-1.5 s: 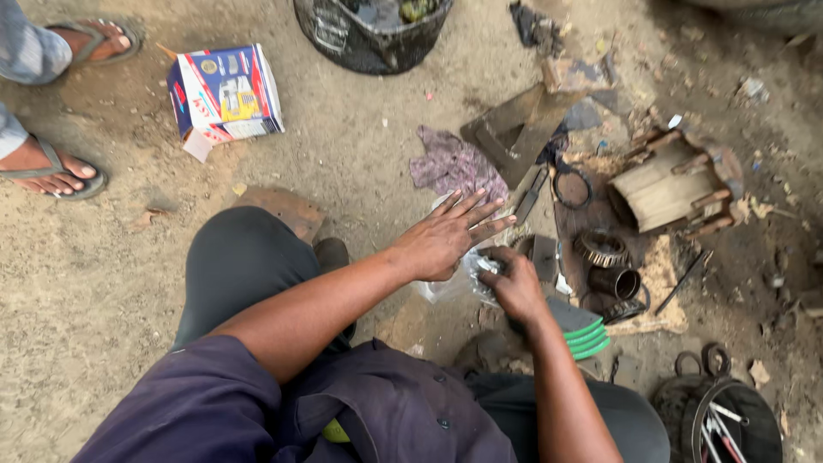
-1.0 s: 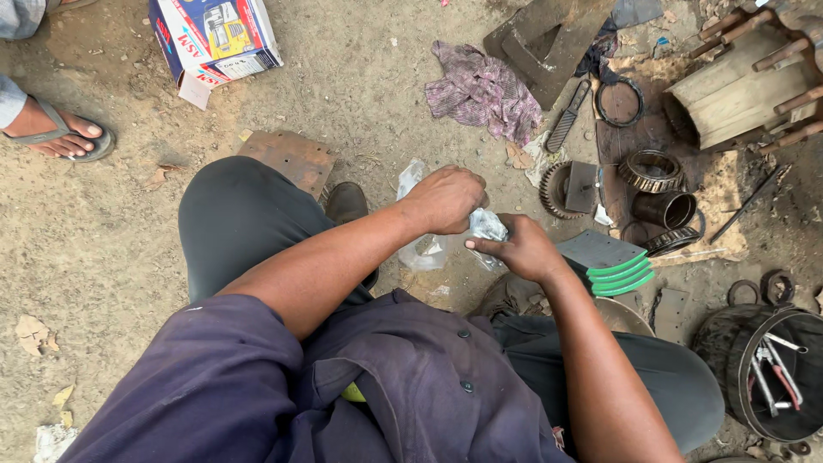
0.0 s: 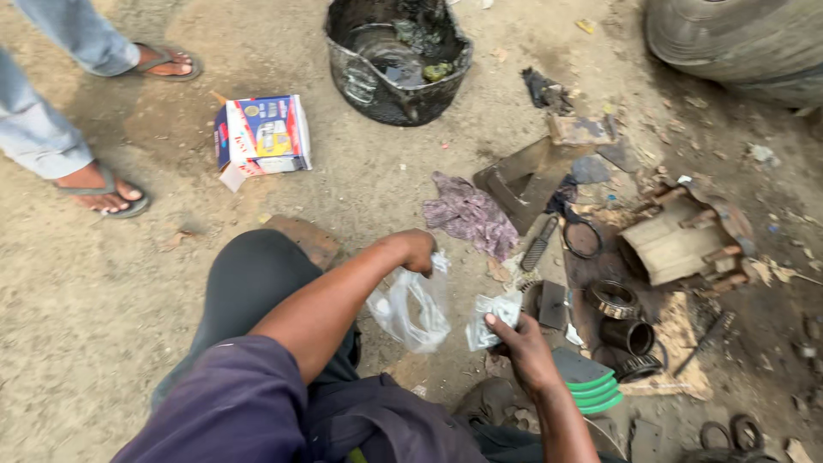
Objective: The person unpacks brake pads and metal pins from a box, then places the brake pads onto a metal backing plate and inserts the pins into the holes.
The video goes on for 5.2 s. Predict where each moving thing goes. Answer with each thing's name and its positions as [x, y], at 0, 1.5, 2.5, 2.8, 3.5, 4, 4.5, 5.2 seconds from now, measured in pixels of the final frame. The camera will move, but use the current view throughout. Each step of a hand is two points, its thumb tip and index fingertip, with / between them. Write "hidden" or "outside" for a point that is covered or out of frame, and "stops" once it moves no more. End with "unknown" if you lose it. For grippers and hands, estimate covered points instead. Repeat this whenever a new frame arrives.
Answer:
larger clear plastic bag: [411, 309] hidden [396, 200] stops
small clear plastic pouch: [492, 320] hidden [518, 301] [501, 314] [502, 321] [507, 321] [498, 328] [501, 328]
bunch of silver metal pins: [492, 322] hidden [515, 304] [500, 319] [498, 327] [504, 324] [495, 332] [496, 335]
left hand: [427, 265]/[424, 250] [432, 288]/[423, 265] [518, 313]/[511, 304] [494, 301]/[499, 319] [504, 321]/[501, 322] [505, 324]/[502, 321] [496, 327]/[491, 323] [499, 328]/[494, 326]
right hand: [494, 321]/[489, 325] [380, 253]/[386, 230] [514, 337]/[519, 315] [517, 326]/[526, 314] [514, 329]/[520, 327] [504, 335]/[512, 336] stops

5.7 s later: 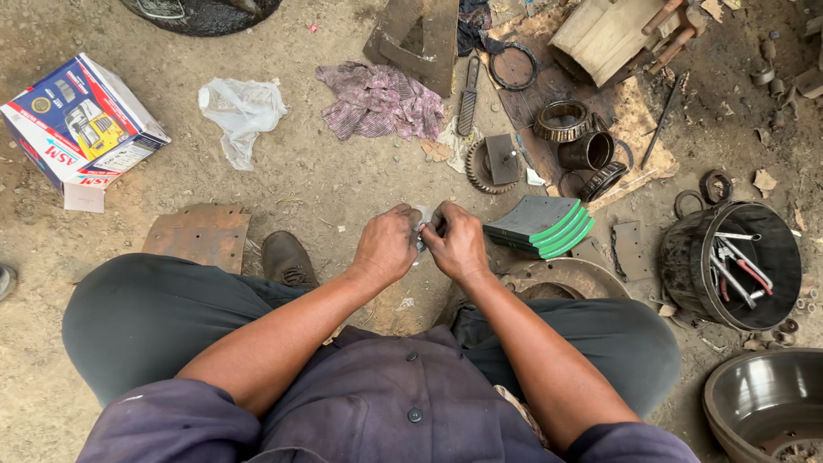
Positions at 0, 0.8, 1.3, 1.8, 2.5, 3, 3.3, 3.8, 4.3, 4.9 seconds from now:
small clear plastic pouch: [420, 228] [419, 222] [427, 221] [428, 226] [421, 213] [410, 228] [432, 220] [443, 227] [435, 217] [426, 216]
left hand: [412, 229]/[415, 223] [431, 224]/[409, 215] [422, 228]/[420, 221] [425, 228]/[423, 226] [420, 215]/[410, 191] [416, 234]/[417, 194] [415, 232]/[414, 227] [416, 246]/[424, 227] [416, 236]/[414, 223] [396, 222]/[401, 202]
right hand: [424, 225]/[438, 223] [428, 222]/[437, 227] [429, 225]/[442, 219] [444, 220]/[437, 214] [436, 214]/[448, 205] [423, 245]/[422, 221] [435, 229]/[441, 208] [438, 223]/[443, 206] [433, 218]/[434, 215] [441, 195]/[431, 196]

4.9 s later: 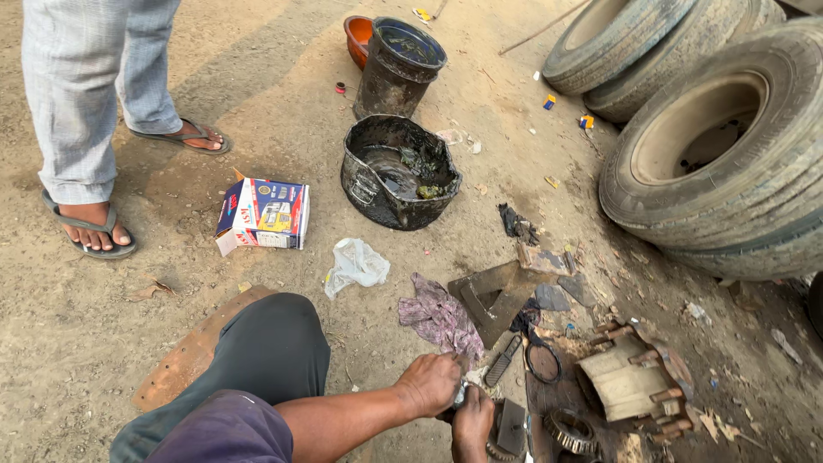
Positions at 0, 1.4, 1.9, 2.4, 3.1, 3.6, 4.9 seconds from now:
left hand: [447, 377]/[454, 366] [455, 390]/[453, 383] [457, 393]/[457, 381] [457, 387]/[460, 382] [450, 371]/[449, 373] [455, 382]/[457, 390] [463, 373]/[464, 381]
right hand: [474, 385]/[463, 385] [464, 389]/[466, 384] [464, 388]/[462, 383] [460, 395]/[460, 394] [457, 396]/[472, 379] [463, 390]/[475, 379] [476, 384]/[478, 381]

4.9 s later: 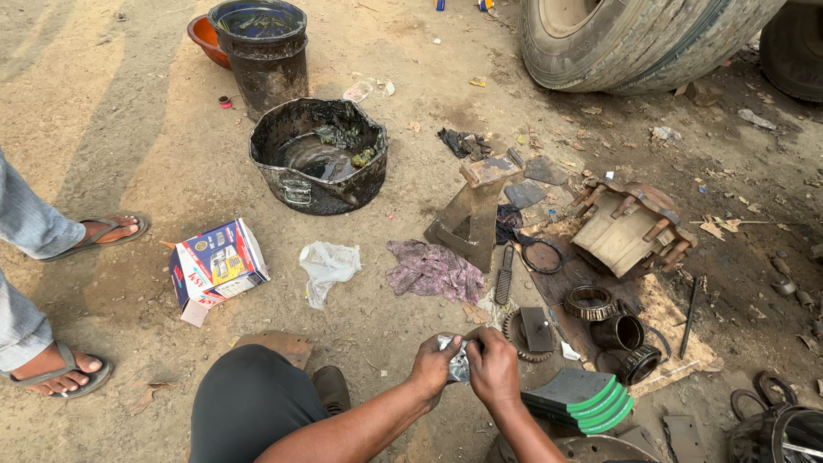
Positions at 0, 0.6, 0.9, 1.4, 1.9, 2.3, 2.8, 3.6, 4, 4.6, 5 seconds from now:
small clear plastic pouch: [457, 360] [451, 343] [450, 333] [445, 334] [443, 330] [444, 333] [448, 337] [453, 334] [457, 331] [458, 329] [481, 312]
bunch of silver metal pins: [457, 365] [449, 345] [446, 336] [439, 342] [435, 339] [435, 342] [440, 346] [455, 343] [456, 344] [446, 349] [447, 342]
left hand: [457, 337]/[463, 342] [434, 320]/[448, 327] [422, 309]/[445, 317] [423, 311]/[451, 308] [425, 310]/[452, 311] [429, 310]/[452, 306] [437, 320]/[456, 312] [440, 322]/[460, 315] [441, 322]/[463, 319] stops
right hand: [471, 344]/[472, 340] [484, 325]/[477, 320] [463, 332]/[455, 329] [440, 339]/[450, 341] [445, 330]/[451, 331] [437, 333]/[445, 334] [442, 335]/[450, 338] [445, 328]/[456, 332] [455, 323]/[462, 328] [470, 319]/[471, 324] [488, 318]/[476, 316]

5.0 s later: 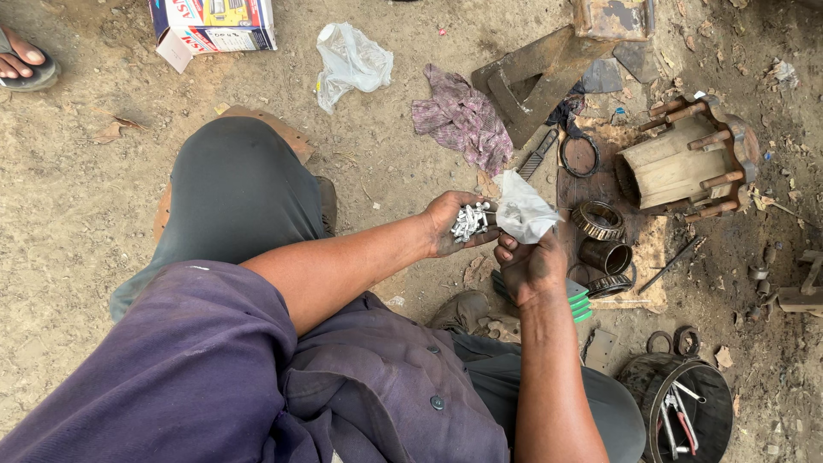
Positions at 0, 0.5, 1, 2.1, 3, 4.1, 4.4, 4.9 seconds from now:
small clear plastic pouch: [523, 210] [471, 277] [485, 246] outside stops
left hand: [477, 198]/[494, 208] [468, 187]/[481, 199] [467, 197]/[479, 209] [505, 202]/[498, 215] [500, 201]/[490, 206] [500, 180]/[523, 199] [495, 192]/[514, 209] [494, 208]/[504, 217]
right hand: [534, 222]/[522, 212] [504, 258]/[499, 240] [525, 250]/[529, 236] [499, 207]/[473, 183] [512, 203]/[505, 211] [501, 188]/[506, 187] [513, 187]/[520, 190] [528, 205]/[515, 199]

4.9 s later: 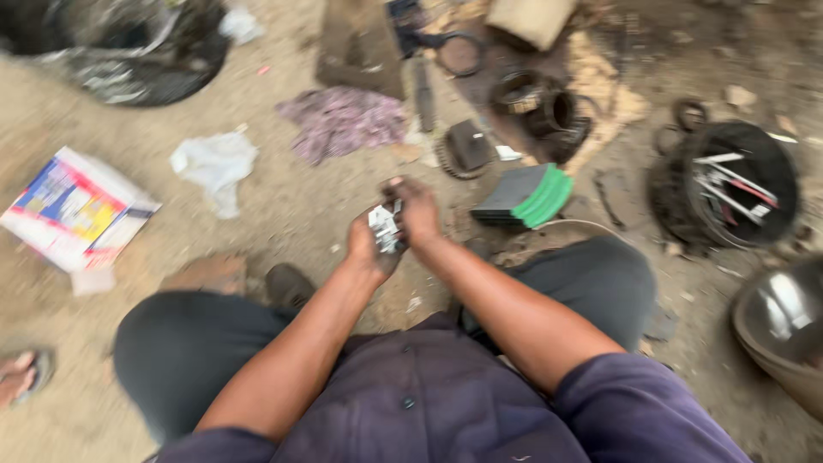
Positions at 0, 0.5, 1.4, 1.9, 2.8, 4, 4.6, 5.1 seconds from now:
bunch of silver metal pins: [383, 228] [349, 209] hidden hidden [375, 214] [335, 209] [356, 212] hidden
left hand: [379, 204]/[390, 205] [333, 174]/[356, 184] [383, 197]/[380, 194] [369, 208]/[358, 202] [349, 184]/[372, 192] [320, 179]/[340, 180] [342, 178]/[356, 192] [387, 190]/[394, 207]
right hand: [394, 179]/[381, 185] [376, 186]/[360, 196] [364, 203]/[345, 207] [369, 202]/[352, 204] [368, 187]/[368, 206] [355, 162]/[349, 154] [368, 189]/[348, 194] [380, 179]/[358, 185]

